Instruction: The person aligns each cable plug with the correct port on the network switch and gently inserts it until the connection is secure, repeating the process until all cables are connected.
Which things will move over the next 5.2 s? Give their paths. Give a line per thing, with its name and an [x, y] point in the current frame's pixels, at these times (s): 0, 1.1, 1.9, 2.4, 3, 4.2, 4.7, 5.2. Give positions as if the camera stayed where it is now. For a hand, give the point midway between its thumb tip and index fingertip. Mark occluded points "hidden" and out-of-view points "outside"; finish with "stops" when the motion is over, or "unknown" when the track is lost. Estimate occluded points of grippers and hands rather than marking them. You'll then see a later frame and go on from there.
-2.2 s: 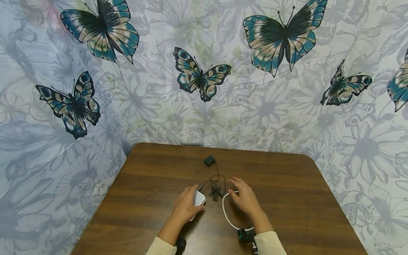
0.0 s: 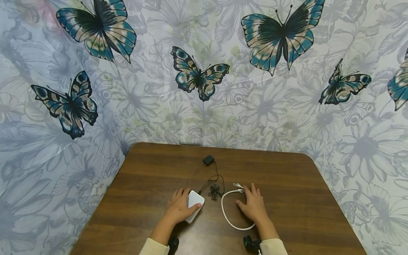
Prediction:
right hand: [240, 195] [250, 201] [250, 203] [251, 202] [254, 198] [247, 191] stops

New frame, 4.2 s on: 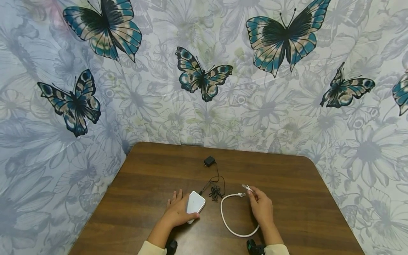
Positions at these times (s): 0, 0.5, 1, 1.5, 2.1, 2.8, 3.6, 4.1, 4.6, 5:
white network switch: [195, 204] [195, 204] [195, 204] [195, 204] [195, 203] [193, 200] [194, 196] [196, 196] [198, 196] [200, 196]
right hand: [249, 191] [247, 191] [248, 192] [248, 193] [246, 196] [244, 196] [243, 197] [240, 197] [233, 197] [229, 199]

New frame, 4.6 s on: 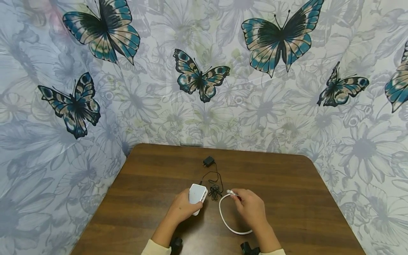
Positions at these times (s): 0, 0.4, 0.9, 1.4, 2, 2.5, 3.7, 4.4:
white ethernet cable: [236, 232] [236, 232] [232, 235] [226, 239] [225, 240] [224, 241] [222, 244] [221, 245]
right hand: [232, 196] [228, 198] [222, 200] [216, 203] [214, 203] [215, 203] [211, 208] [211, 208]

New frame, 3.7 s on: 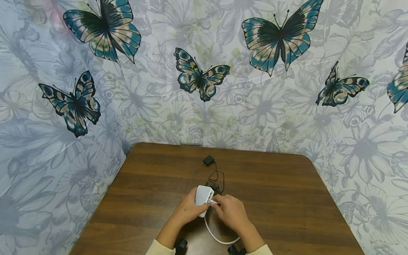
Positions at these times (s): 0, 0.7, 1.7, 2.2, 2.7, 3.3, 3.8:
white ethernet cable: [222, 242] [222, 243] [220, 246] [226, 243] [233, 238] [238, 240] [241, 242]
left hand: [203, 198] [204, 197] [202, 195] [198, 195] [196, 198] [195, 199] [196, 201]
right hand: [211, 206] [211, 206] [214, 204] [232, 204] [241, 207] [247, 210] [247, 212]

